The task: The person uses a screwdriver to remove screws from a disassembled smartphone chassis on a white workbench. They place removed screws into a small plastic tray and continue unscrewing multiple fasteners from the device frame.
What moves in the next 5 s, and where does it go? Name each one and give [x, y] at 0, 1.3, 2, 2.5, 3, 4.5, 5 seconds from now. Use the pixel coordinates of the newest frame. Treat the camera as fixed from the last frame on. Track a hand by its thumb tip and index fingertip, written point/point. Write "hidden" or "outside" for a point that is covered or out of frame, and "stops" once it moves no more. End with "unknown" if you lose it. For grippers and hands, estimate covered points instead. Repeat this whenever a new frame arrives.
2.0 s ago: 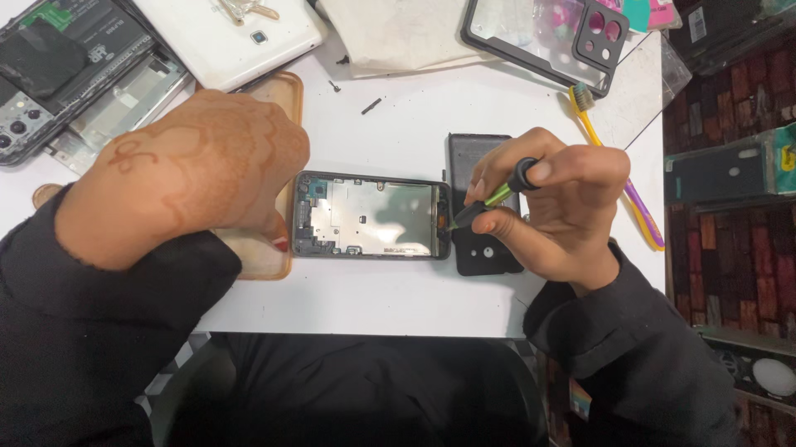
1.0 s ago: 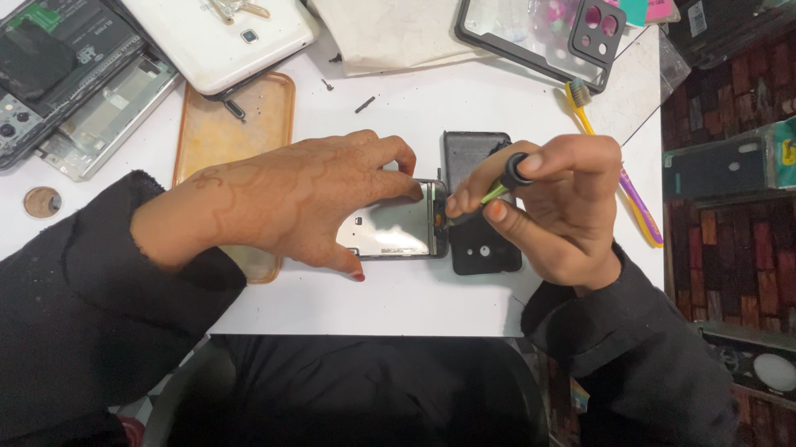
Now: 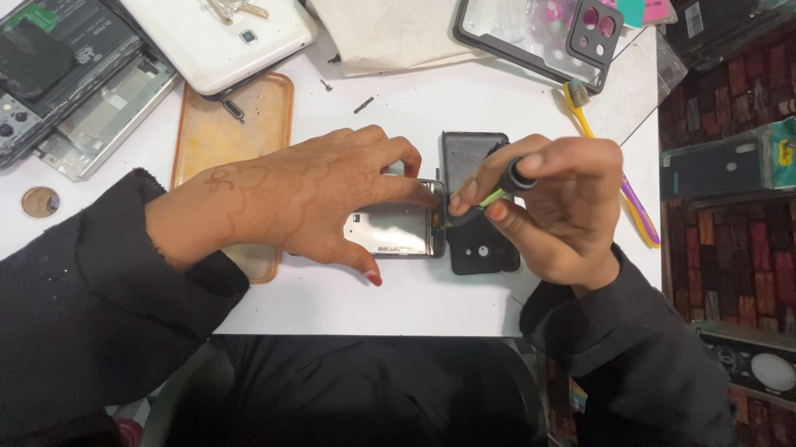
left hand: [376, 288]/[434, 208] [383, 287]/[431, 227] [383, 286]/[433, 229] [385, 287]/[437, 234] [402, 288]/[431, 232] [410, 275]/[440, 228] [403, 275]/[441, 232]
right hand: [485, 203]/[532, 161] [480, 200]/[527, 160] [472, 221]/[526, 172] [470, 217]/[523, 169] [469, 210]/[529, 160] [473, 227]/[534, 173] [466, 232]/[519, 185]

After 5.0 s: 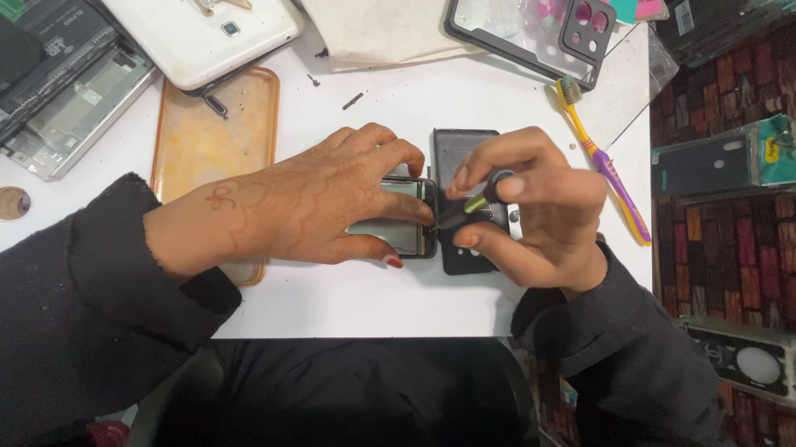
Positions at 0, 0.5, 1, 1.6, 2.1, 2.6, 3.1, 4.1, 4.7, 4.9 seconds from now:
green and black precision screwdriver: [475, 204] [480, 196] [493, 189] [492, 188] [483, 204] [473, 205] [477, 198] [491, 191] [489, 194] [481, 203]
right hand: [458, 231]/[511, 185] [458, 216]/[520, 177] [475, 203]/[536, 160] [476, 203]/[534, 159] [465, 219]/[530, 176] [464, 223]/[502, 188] [473, 212]/[511, 172] [481, 198]/[532, 158] [481, 200]/[525, 165] [461, 224]/[513, 185]

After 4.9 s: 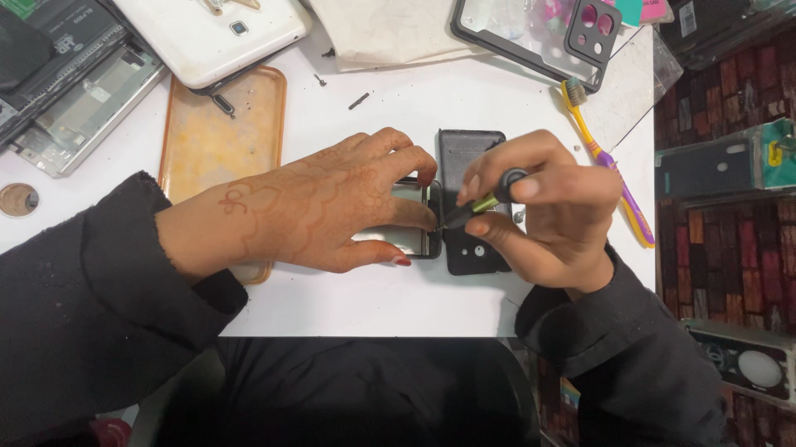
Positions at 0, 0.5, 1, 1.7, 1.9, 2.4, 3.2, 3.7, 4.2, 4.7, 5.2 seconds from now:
green and black precision screwdriver: [485, 204] [488, 197] [491, 190] [497, 189] [502, 188] [498, 190] [485, 199] [483, 202] [491, 194] [501, 192] [500, 195]
right hand: [464, 224]/[518, 186] [473, 208]/[526, 174] [474, 210]/[523, 162] [482, 199]/[537, 159] [485, 199]/[538, 159] [481, 201]/[537, 160] [474, 228]/[525, 178] [466, 224]/[516, 185] [473, 214]/[538, 174] [482, 207]/[545, 170] [478, 210]/[552, 171]

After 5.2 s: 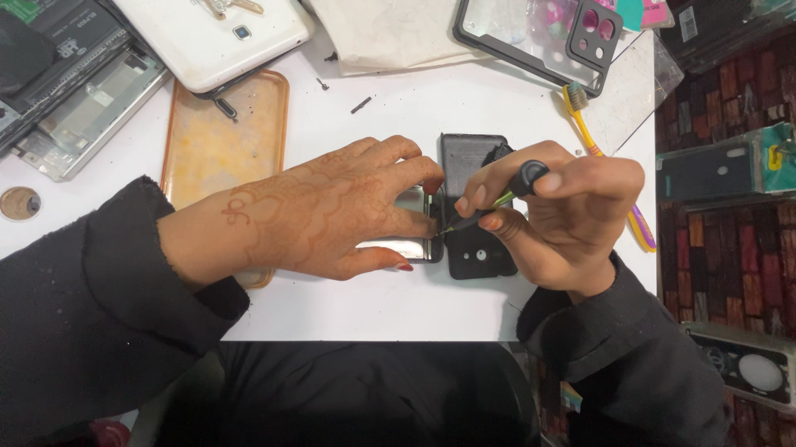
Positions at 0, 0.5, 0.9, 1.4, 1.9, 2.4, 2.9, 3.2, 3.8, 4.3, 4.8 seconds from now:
green and black precision screwdriver: [501, 199] [503, 199] [500, 200] [488, 213] [490, 200] [490, 184] [485, 180] [489, 187] [482, 193] [479, 178] [465, 213]
right hand: [480, 213]/[554, 175] [481, 213]/[555, 177] [479, 212]/[551, 176] [467, 235]/[533, 192] [485, 213]/[527, 170] [486, 200]/[533, 158] [475, 202]/[523, 150] [471, 204]/[524, 149] [473, 227]/[525, 183] [464, 218]/[480, 115] [457, 241]/[456, 154]

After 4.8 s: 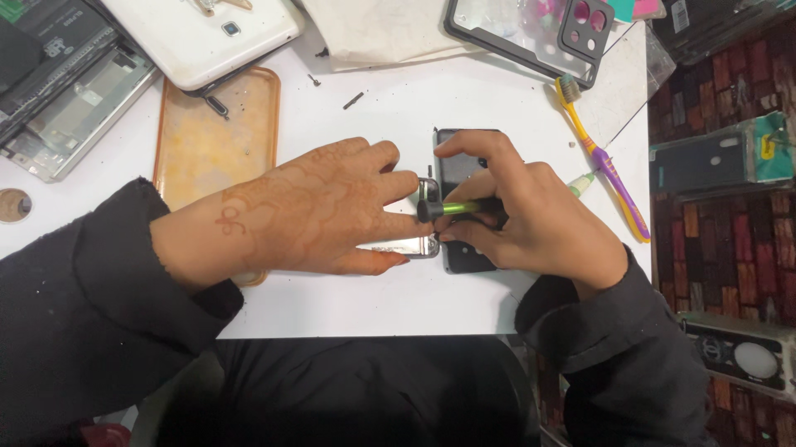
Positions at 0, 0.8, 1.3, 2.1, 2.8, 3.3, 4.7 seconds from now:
green and black precision screwdriver: [460, 207] [443, 215] [440, 216] [451, 217] [446, 214] [434, 210] [488, 174]
left hand: [397, 262]/[428, 230] [406, 267]/[395, 235] [389, 270]/[370, 231] [388, 284]/[365, 233] [389, 276]/[377, 233] [395, 208]/[390, 182] [212, 136]/[206, 128]
right hand: [453, 236]/[450, 149] [461, 227]/[431, 188] [448, 247]/[427, 195] [454, 247]/[450, 191] [432, 230]/[437, 211] [439, 226]/[426, 206] [454, 161]/[459, 138]

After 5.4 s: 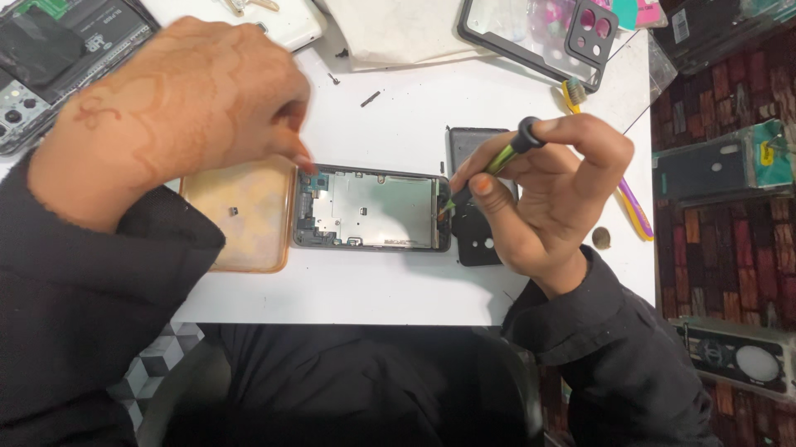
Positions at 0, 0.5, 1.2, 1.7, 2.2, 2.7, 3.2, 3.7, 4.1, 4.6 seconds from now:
green and black precision screwdriver: [499, 160] [494, 163] [489, 176] [487, 189] [489, 192] [487, 186] [487, 190] [488, 186] [484, 180] [485, 180]
left hand: [304, 162]/[281, 125] [364, 278]/[408, 219] [370, 271]/[406, 216] stops
right hand: [478, 168]/[547, 130] [471, 173]/[537, 134] [476, 181]/[523, 148] [459, 210]/[529, 172] [489, 184]/[537, 167] [464, 210]/[534, 164] [482, 193]/[533, 161] [470, 209]/[539, 161] [481, 193]/[528, 157] [487, 184]/[535, 153]

